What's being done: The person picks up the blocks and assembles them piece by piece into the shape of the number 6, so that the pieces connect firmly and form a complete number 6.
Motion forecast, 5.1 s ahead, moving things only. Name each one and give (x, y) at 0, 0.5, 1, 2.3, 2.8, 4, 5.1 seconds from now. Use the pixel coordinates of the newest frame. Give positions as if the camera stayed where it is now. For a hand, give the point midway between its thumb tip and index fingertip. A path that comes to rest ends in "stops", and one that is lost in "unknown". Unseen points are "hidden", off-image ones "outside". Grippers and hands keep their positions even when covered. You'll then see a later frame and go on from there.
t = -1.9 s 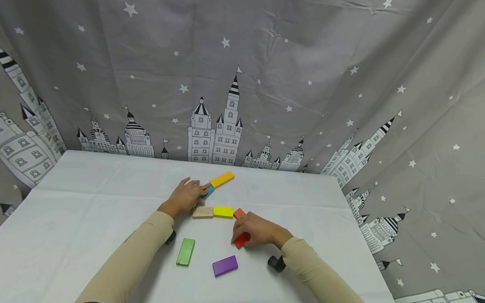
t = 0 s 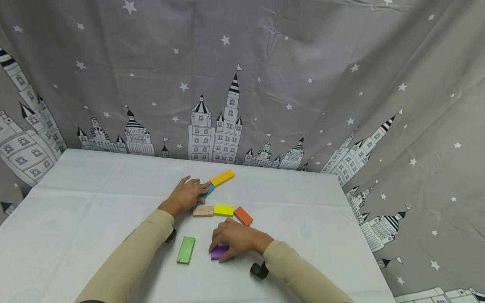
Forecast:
green block: (186, 250) (186, 250) (186, 250) (186, 251) (192, 248) (199, 245) (201, 243)
right hand: (205, 256) (208, 251) (207, 250) (177, 254) (182, 252) (185, 246) (188, 243)

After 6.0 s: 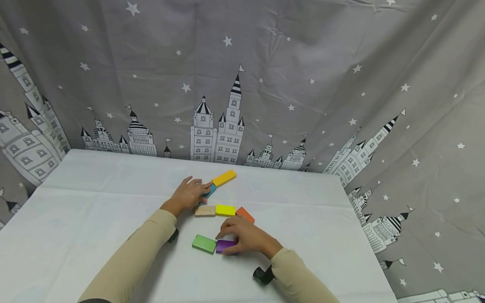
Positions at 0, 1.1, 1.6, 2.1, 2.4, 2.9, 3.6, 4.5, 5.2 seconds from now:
green block: (204, 244) (204, 244) (204, 244) (204, 244) (206, 245) (206, 244) (206, 244) (183, 230) (179, 221)

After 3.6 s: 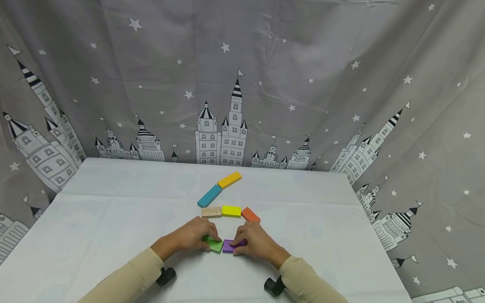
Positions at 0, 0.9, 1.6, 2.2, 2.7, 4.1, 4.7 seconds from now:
green block: (213, 244) (191, 231) (187, 222) (189, 218) (191, 216) (196, 210) (196, 209)
left hand: (207, 245) (185, 232) (180, 221) (182, 219) (184, 217) (189, 213) (190, 213)

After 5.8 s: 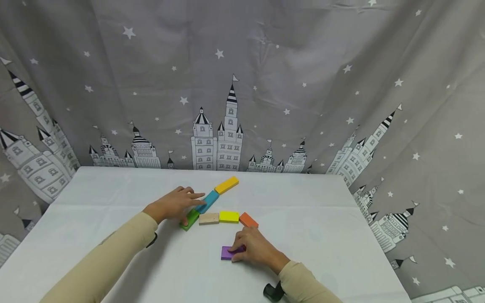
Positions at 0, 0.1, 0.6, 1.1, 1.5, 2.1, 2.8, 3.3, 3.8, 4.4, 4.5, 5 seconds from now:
purple block: (232, 252) (232, 253) (232, 253) (232, 253) (232, 254) (215, 256) (199, 251) (191, 246) (188, 243) stops
right hand: (221, 255) (221, 255) (221, 255) (222, 252) (221, 257) (203, 260) (186, 256) (177, 249) (175, 246) stops

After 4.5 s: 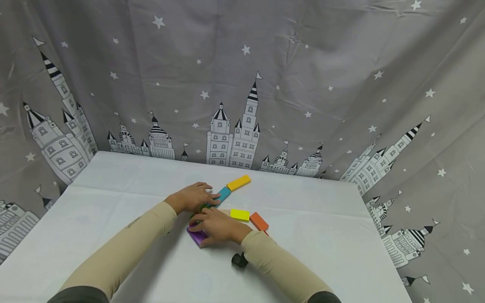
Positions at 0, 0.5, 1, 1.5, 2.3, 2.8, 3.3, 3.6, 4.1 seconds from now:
red block: (263, 241) (263, 241) (263, 241) (263, 241) (261, 242) (255, 244) (240, 244) (235, 245) (223, 246)
right hand: (184, 237) (183, 238) (186, 239) (226, 236) (249, 242) (244, 244) (229, 244) (222, 245) (210, 247)

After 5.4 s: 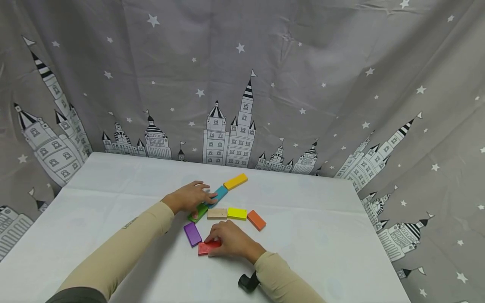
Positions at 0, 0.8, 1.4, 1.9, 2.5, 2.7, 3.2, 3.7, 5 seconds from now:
orange block: (256, 221) (256, 221) (256, 222) (257, 225) (256, 234) (253, 237) (241, 241) (232, 242) (231, 240)
right hand: (197, 249) (238, 227) (245, 223) (244, 226) (243, 235) (239, 238) (227, 242) (219, 242) (228, 227)

